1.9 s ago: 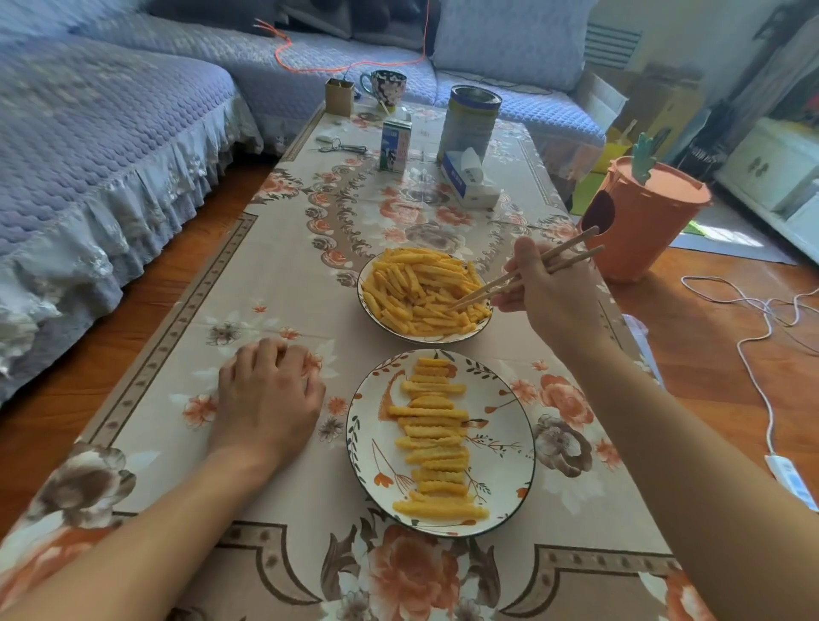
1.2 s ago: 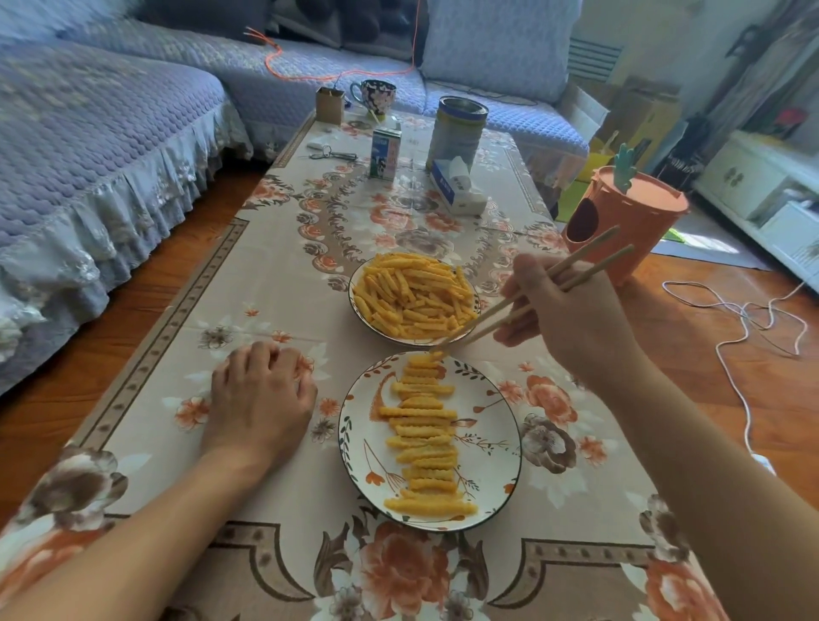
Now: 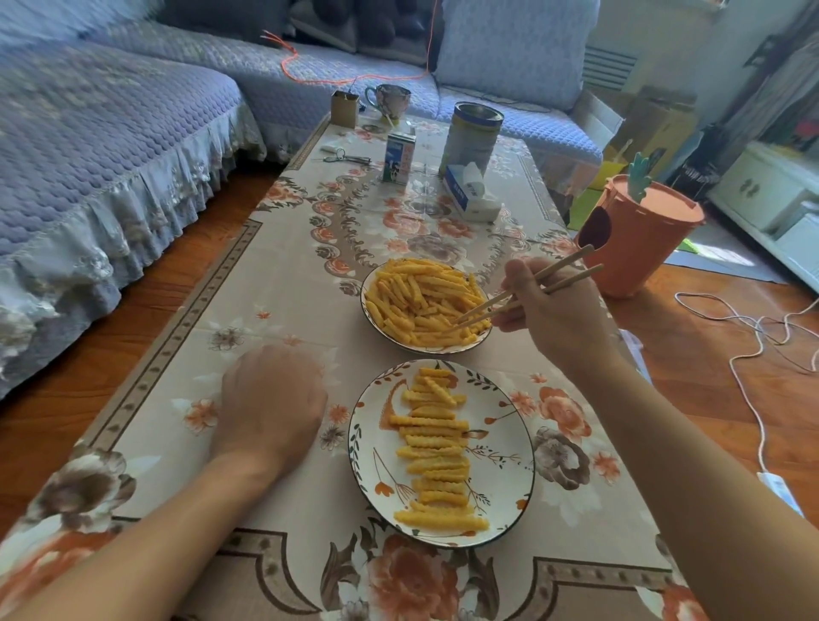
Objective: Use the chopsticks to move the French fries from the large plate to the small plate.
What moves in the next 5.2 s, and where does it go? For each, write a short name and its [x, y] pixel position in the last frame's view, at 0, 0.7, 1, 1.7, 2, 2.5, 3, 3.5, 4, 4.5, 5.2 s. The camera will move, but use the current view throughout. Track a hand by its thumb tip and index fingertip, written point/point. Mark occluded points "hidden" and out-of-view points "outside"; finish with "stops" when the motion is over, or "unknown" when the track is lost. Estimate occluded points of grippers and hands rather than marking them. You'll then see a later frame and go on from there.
wooden chopsticks: [522, 296] [533, 318] [527, 331] [537, 325] [518, 303] [521, 307] [537, 348] [535, 307] [484, 294] [593, 353] [563, 307]
right hand: [511, 260]/[504, 284] [517, 274]/[509, 316] [506, 291]/[504, 324] [513, 293]/[509, 317] [501, 272]/[497, 294] [504, 275]/[501, 303] [510, 320]/[510, 346] [516, 276]/[503, 298] [468, 263]/[461, 287] [601, 307]/[574, 344] [561, 270]/[539, 293]

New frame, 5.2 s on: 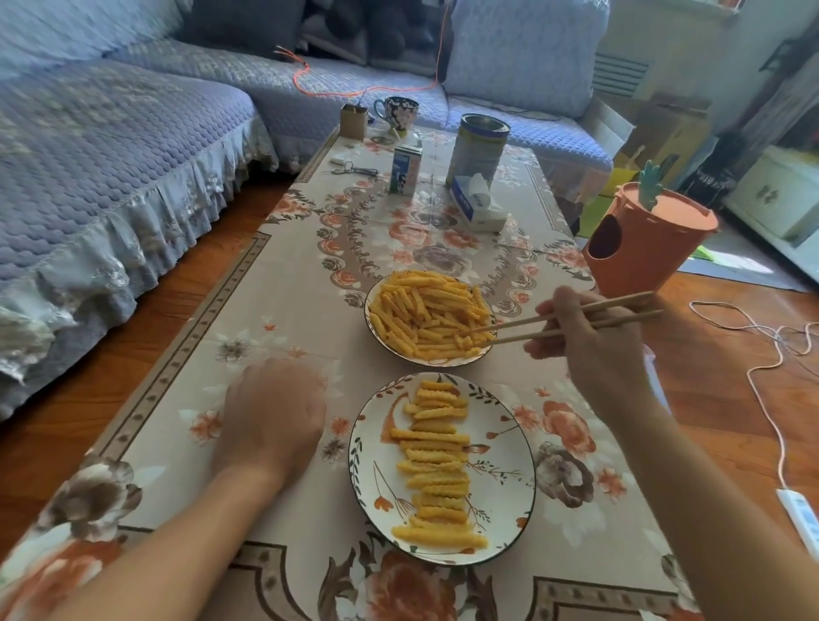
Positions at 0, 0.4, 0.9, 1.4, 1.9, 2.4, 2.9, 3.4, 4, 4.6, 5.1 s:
wooden chopsticks: [563, 323] [505, 311] [606, 389] [633, 354] [522, 308] [579, 346] [604, 330] [558, 309] [602, 362] [542, 306] [568, 307]
crinkle-cut French fry: hidden hidden [499, 428] [466, 421] stops
crinkle-cut French fry: hidden hidden hidden hidden hidden [468, 403] [481, 440] stops
right hand: [561, 287]/[539, 309] [497, 278]/[484, 301] [605, 342]/[581, 377] [631, 309]/[602, 338] [519, 269]/[504, 298] [578, 296]/[553, 340] [604, 288]/[579, 317] [560, 273]/[541, 301] [582, 321]/[572, 350] [528, 267]/[519, 295] [562, 262]/[547, 299]

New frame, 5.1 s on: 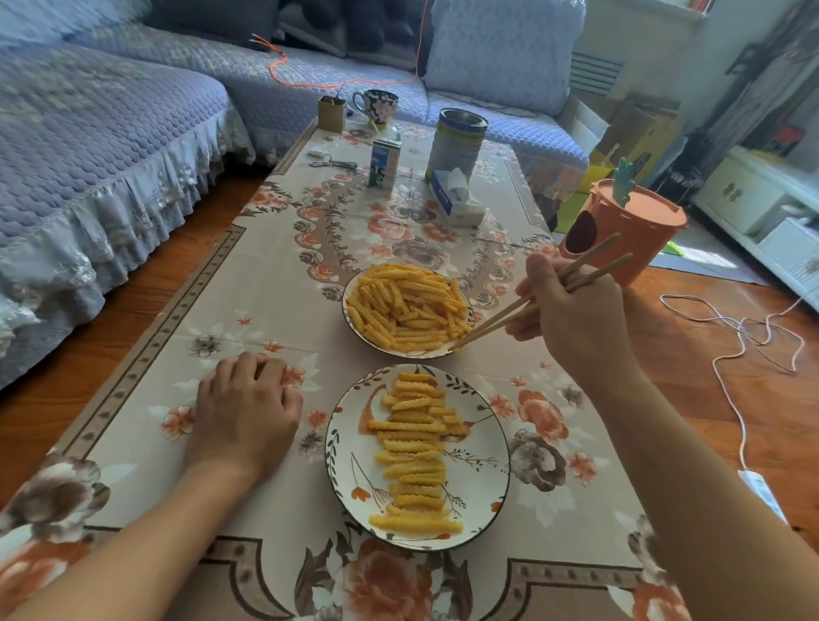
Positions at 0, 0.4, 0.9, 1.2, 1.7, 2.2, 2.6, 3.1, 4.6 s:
wooden chopsticks: [540, 297] [552, 380] [541, 318] [491, 307] [482, 296] [494, 294] [516, 295] [520, 359] [497, 317]
short French fry: [454, 347] [462, 449] stops
right hand: [534, 253]/[520, 290] [532, 335]/[528, 375] [532, 282]/[514, 308] [481, 273]/[473, 299] [468, 263]/[465, 290] [485, 257]/[481, 288] [516, 249]/[503, 287] [500, 322]/[499, 348] [496, 279]/[479, 307]

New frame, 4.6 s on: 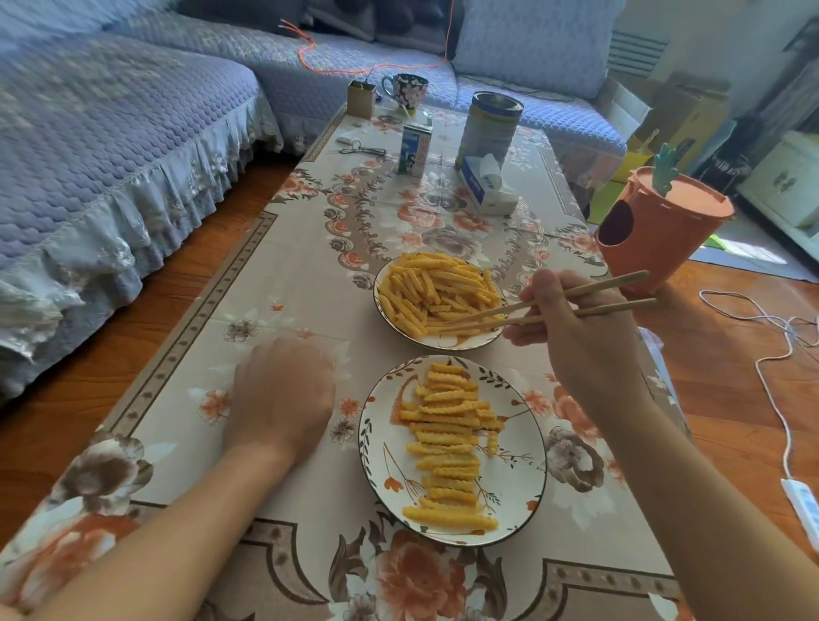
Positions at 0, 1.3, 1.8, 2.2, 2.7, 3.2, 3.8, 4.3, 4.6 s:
wooden chopsticks: [540, 309] [514, 352] [493, 297] [493, 290] [516, 296] [525, 337] [528, 307] [500, 305] [543, 309]
short French fry: hidden hidden hidden [409, 330] [415, 332] [398, 389] [395, 417] stops
right hand: [541, 269]/[521, 298] [505, 313]/[488, 339] [488, 259]/[473, 288] [497, 250]/[481, 281] [529, 254]/[501, 289] [545, 285]/[511, 329] [526, 269]/[505, 298] [490, 271]/[479, 300] [555, 268]/[519, 306]

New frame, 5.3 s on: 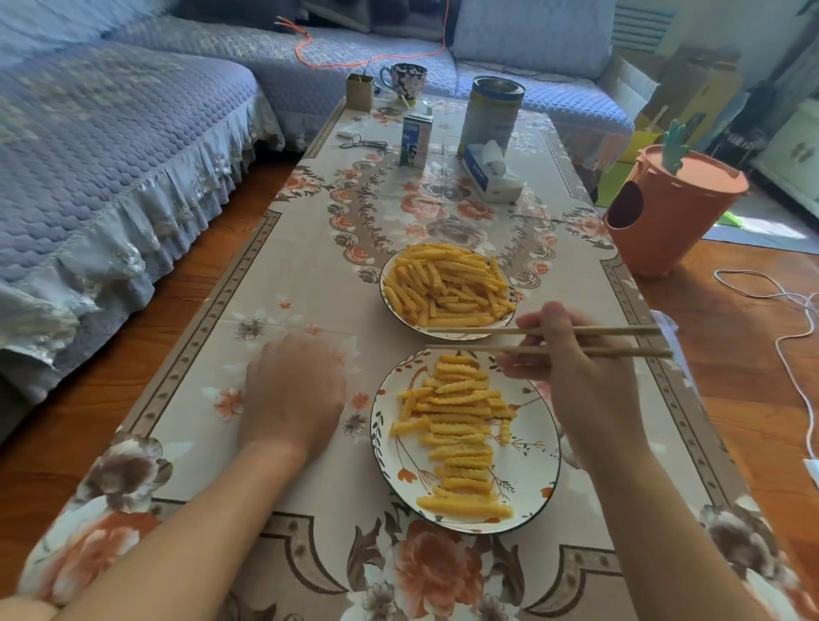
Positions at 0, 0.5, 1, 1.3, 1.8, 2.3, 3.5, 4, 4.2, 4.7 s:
wooden chopsticks: [545, 339] [471, 274] [616, 338] [604, 357] [637, 360] [602, 372] [509, 291] [602, 307] [672, 375] [659, 414]
long French fry: hidden hidden [459, 375] [462, 381] [470, 390] [466, 390] [459, 393] hidden hidden hidden
crinkle-cut French fry: hidden hidden hidden hidden hidden hidden hidden [457, 339] [510, 412] [512, 436]
right hand: [551, 304]/[518, 324] [459, 241]/[446, 263] [621, 284]/[587, 325] [601, 315]/[568, 343] [634, 318]/[596, 349] [612, 331]/[571, 358] [502, 261]/[482, 281] [621, 255]/[579, 299] [673, 319]/[633, 364] [640, 370]/[613, 400]

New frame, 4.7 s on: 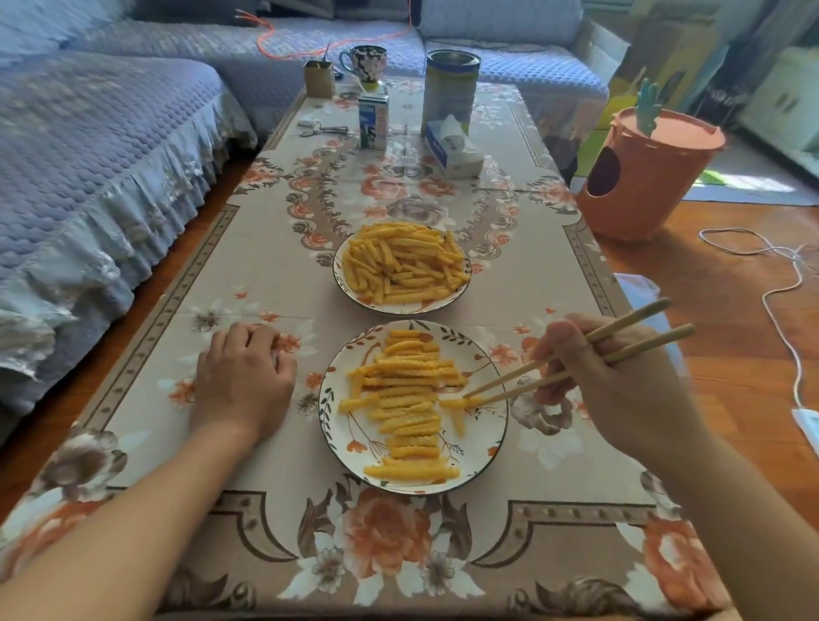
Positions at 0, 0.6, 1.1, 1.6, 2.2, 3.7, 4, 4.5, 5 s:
wooden chopsticks: [573, 361] [572, 371] [616, 347] [577, 287] [435, 239] [425, 325] [447, 296] [399, 233] [466, 282]
short French fry: [458, 421] [459, 440] [467, 407] [463, 397] stops
crinkle-cut French fry: hidden hidden hidden hidden [374, 287] [353, 399] [363, 401] stops
crinkle-cut French fry: hidden hidden hidden hidden hidden hidden hidden [333, 270] [340, 337]
right hand: [552, 319]/[534, 353] [552, 326]/[537, 364] [599, 301]/[577, 342] [567, 235]/[541, 277] [426, 200]/[417, 230] [406, 281]/[402, 324] [437, 245]/[426, 286] [389, 196]/[379, 224] [470, 230]/[444, 278]

